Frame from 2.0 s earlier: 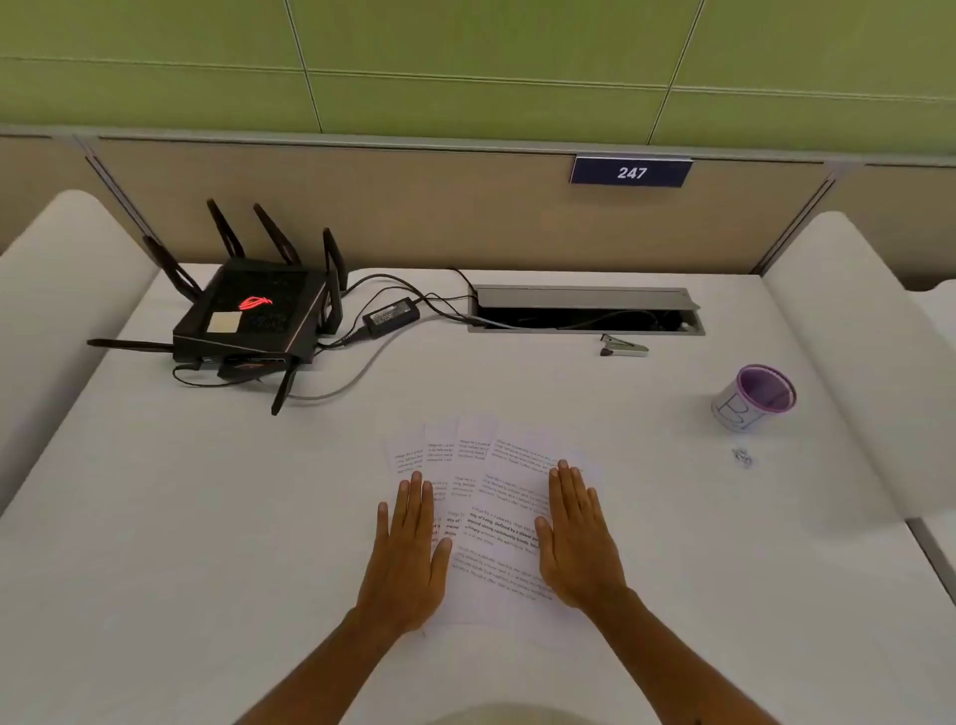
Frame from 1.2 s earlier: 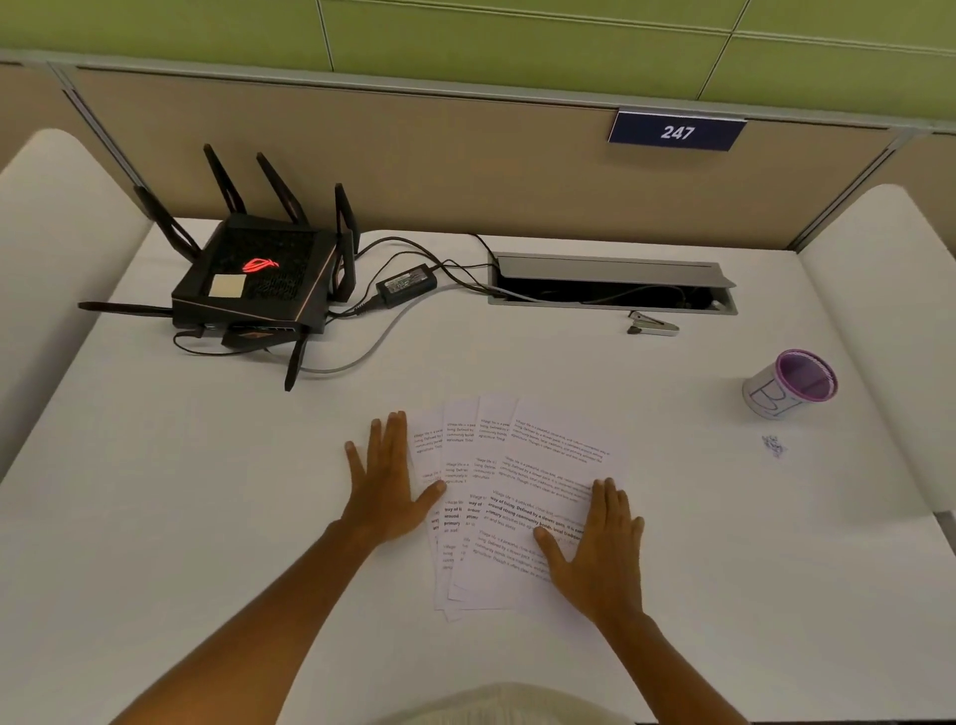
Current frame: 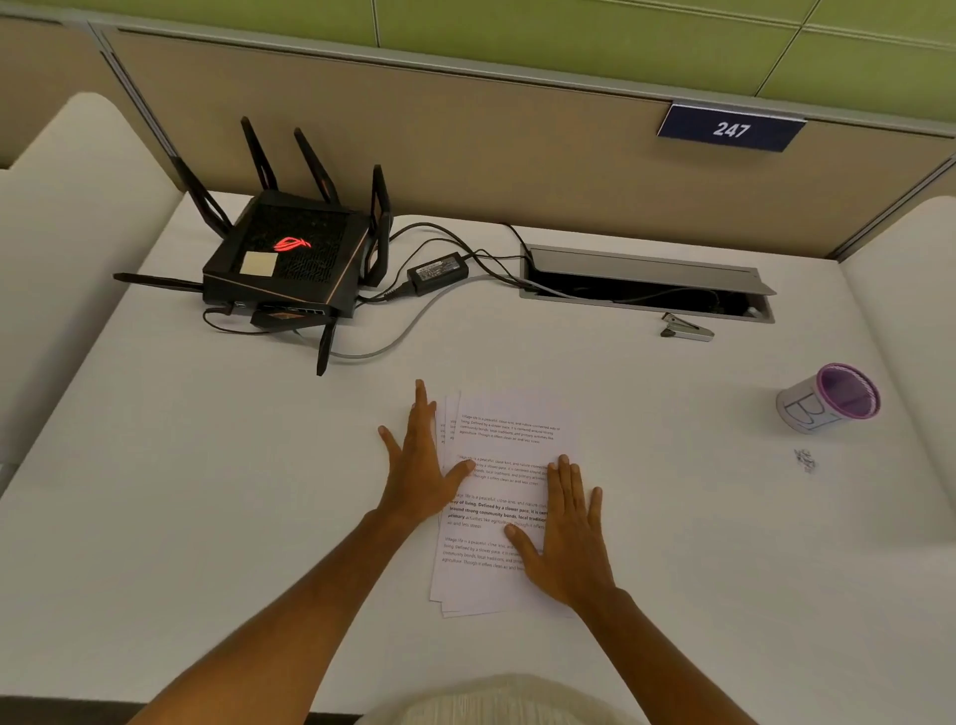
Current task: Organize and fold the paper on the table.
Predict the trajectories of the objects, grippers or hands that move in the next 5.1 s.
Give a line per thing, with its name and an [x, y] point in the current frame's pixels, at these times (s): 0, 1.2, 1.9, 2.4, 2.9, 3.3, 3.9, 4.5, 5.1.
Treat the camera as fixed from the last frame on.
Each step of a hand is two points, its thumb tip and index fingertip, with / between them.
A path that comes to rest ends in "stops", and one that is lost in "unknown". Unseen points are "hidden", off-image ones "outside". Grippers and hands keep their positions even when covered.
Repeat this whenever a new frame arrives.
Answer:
stack of printed paper sheets: [505, 498] [521, 484] [544, 431] [544, 436] [504, 446] [476, 449] [507, 506] [530, 457] [539, 514]
left hand: [478, 455]/[422, 386] [477, 461]/[460, 435] [484, 411]/[467, 383] [496, 442]/[464, 401] [461, 449]/[453, 439] [462, 476]/[442, 450] [428, 479]/[427, 461] [450, 469]/[441, 451] [436, 492]/[428, 459]
right hand: [508, 524]/[555, 464] [573, 487]/[577, 466] [594, 453]/[612, 428] [570, 463]/[596, 428] [579, 482]/[580, 468] [555, 501]/[555, 481] [596, 490]/[594, 475] [614, 483]/[615, 475] [627, 471]/[618, 462]

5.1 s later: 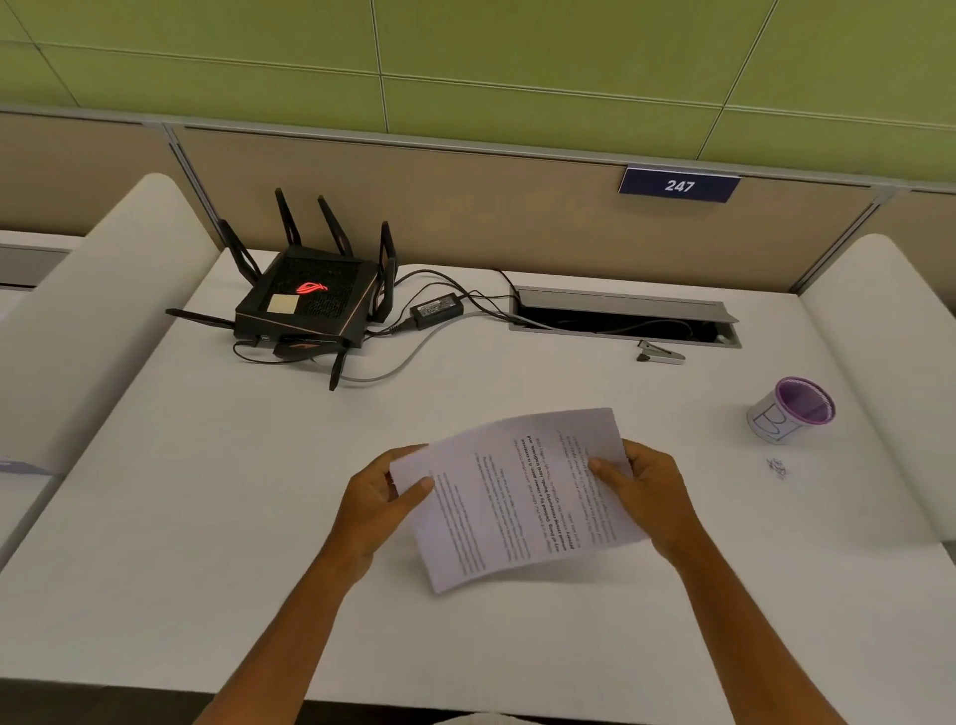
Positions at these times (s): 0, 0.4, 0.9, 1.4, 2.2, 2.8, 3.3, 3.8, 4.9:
stack of printed paper sheets: [518, 496] [514, 518] [487, 484] [516, 466] [473, 446] [500, 467] [501, 456] [513, 468] [523, 540]
left hand: [429, 480]/[423, 453] [476, 491]/[477, 471] [438, 469]/[434, 454] [464, 464]/[456, 445] [441, 463]/[436, 446] [426, 483]/[420, 463] [431, 452]/[424, 444] [442, 475]/[435, 464] [479, 492]/[486, 481]
right hand: [595, 459]/[588, 452] [554, 448]/[547, 449] [554, 485]/[548, 470] [557, 473]/[555, 454] [567, 484]/[559, 472] [574, 487]/[574, 475] [591, 461]/[587, 455] [593, 479]/[594, 468] [541, 460]/[541, 459]

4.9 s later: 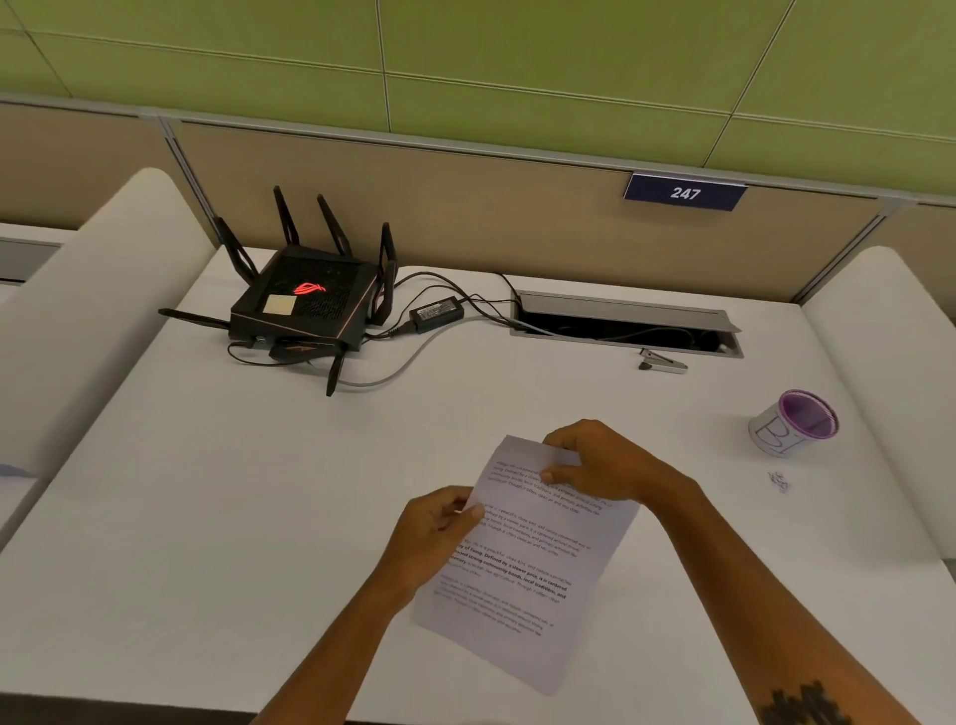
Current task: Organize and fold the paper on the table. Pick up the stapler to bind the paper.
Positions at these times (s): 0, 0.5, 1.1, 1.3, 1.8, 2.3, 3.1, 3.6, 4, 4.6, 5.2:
stack of printed paper sheets: [523, 556] [519, 556] [497, 525] [498, 516] [500, 497] [501, 509] [474, 562] [457, 572] [456, 579] [451, 570] [460, 566]
small metal stapler: [660, 360] [660, 360] [660, 360] [660, 360] [657, 359] [613, 370] [507, 444] [499, 459] [497, 463] [500, 456] [504, 452]
left hand: [479, 506]/[486, 494] [487, 464]/[497, 468] [461, 455]/[472, 457] [456, 448]/[466, 451] [464, 434]/[472, 442] [466, 442]/[476, 441] [467, 468]/[477, 472] [463, 475]/[471, 477] [463, 475]/[471, 476] [473, 467]/[479, 465] [472, 466]/[480, 457]
right hand: [542, 473]/[542, 472] [532, 473]/[531, 469] [636, 399]/[641, 383] [647, 376]/[659, 354] [641, 368]/[649, 351] [601, 378]/[604, 362] [494, 464]/[485, 436] [486, 480]/[477, 455] [485, 480]/[482, 467] [484, 467]/[483, 464] [486, 466]/[482, 460]

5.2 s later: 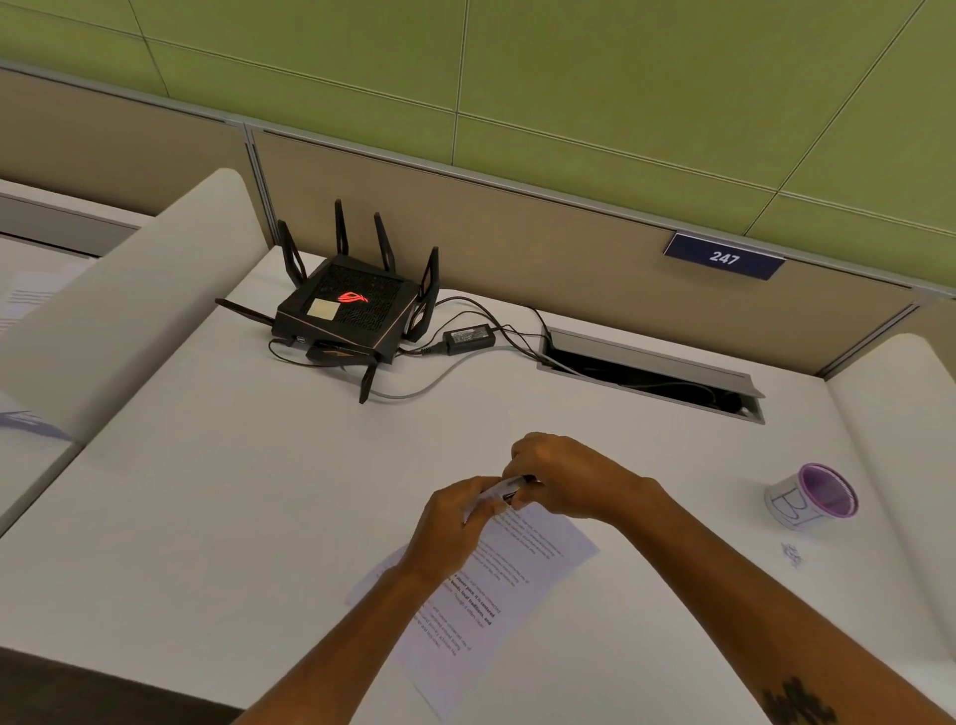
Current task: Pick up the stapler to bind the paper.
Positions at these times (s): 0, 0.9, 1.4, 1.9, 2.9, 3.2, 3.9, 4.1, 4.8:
stack of printed paper sheets: [472, 590] [502, 559] [528, 559] [526, 551] [492, 518] [495, 495] [497, 416] stops
small metal stapler: [529, 483] [538, 507] [568, 521] [584, 520] [588, 559] [581, 528] [559, 438] [559, 440] [567, 441]
left hand: [496, 492]/[504, 484] [486, 469]/[491, 458] [516, 499]/[527, 473] [555, 583]/[514, 481] [458, 494]/[456, 457] [450, 502]/[443, 466] [454, 423]/[454, 397] [453, 422]/[455, 397] [444, 424]/[430, 401]
right hand: [511, 494]/[507, 487] [514, 498]/[515, 490] [536, 503]/[533, 504] [546, 500]/[540, 508] [556, 539]/[554, 539] [552, 514]/[552, 509] [536, 434]/[546, 432] [533, 437]/[546, 436] [552, 443]/[560, 437]

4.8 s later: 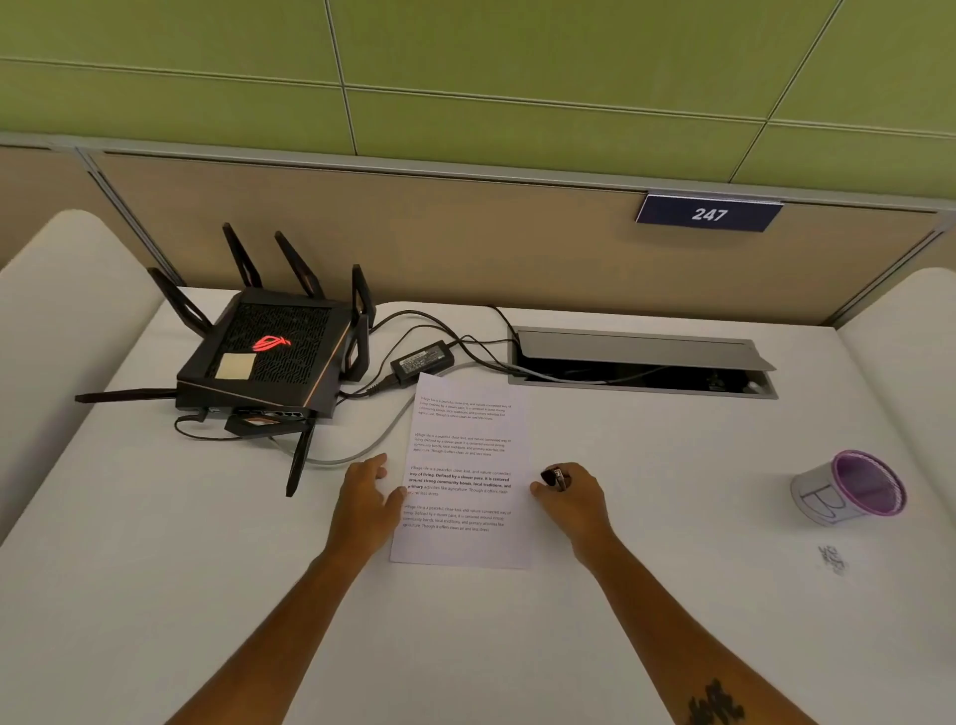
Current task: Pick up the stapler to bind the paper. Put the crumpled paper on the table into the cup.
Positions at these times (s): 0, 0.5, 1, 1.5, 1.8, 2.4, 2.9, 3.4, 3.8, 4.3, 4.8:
small metal stapler: [556, 478] [628, 482] [692, 438] [686, 422] [691, 424] [700, 426] stops
small crumpled paper bits: [831, 559] [831, 559] [831, 559] [831, 559] [831, 559] [831, 559] [831, 559] [831, 559] [831, 559] [808, 550] [808, 555]
left hand: [405, 487]/[385, 458] [469, 525]/[427, 476] [554, 527]/[501, 478] [589, 524]/[530, 478] [602, 535]/[550, 485] [711, 604]/[658, 537] [746, 626]/[672, 546] [735, 623]/[673, 546] [747, 624]/[671, 544] stops
right hand: [539, 484]/[547, 474] [618, 504]/[620, 475] [689, 456]/[689, 437] [695, 434]/[683, 420] [699, 452]/[701, 414] [799, 596]/[810, 544] [852, 602]/[869, 549] [835, 610]/[867, 566] [807, 586]/[838, 548] [815, 577]/[795, 552] [837, 588]/[818, 573]

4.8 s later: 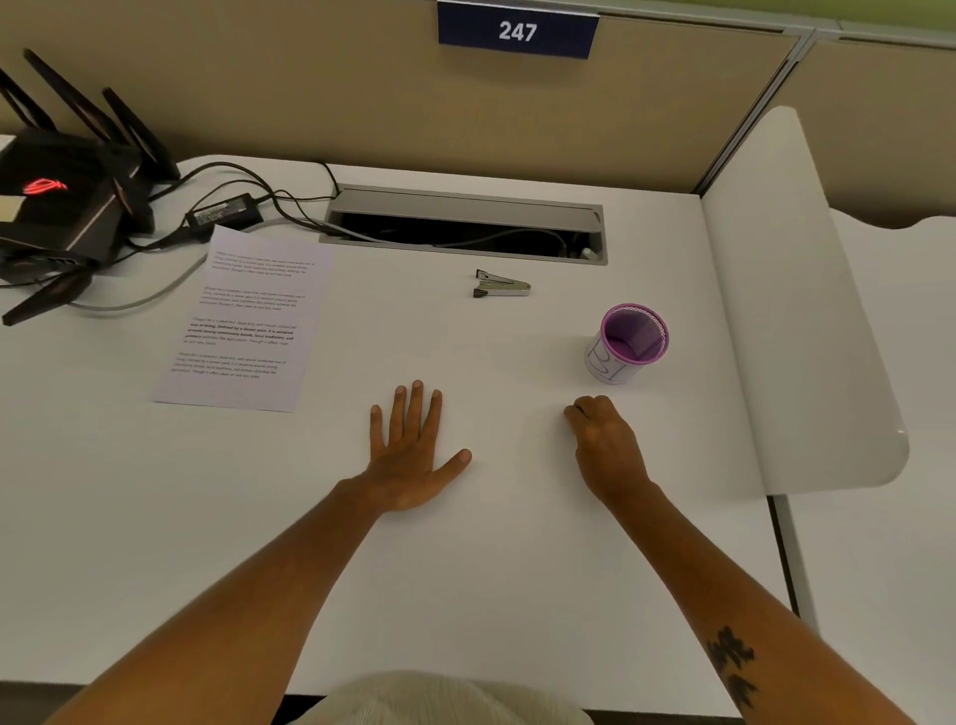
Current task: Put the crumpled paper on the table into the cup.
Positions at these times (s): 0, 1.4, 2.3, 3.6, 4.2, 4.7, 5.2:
small crumpled paper bits: [577, 407] [636, 341] [619, 347] stops
right hand: [596, 436]/[580, 422] [657, 332]/[654, 323] [653, 325]/[652, 317] [576, 439]/[603, 404] [578, 419]/[593, 408] [585, 421]/[588, 412] [575, 419]/[576, 404]

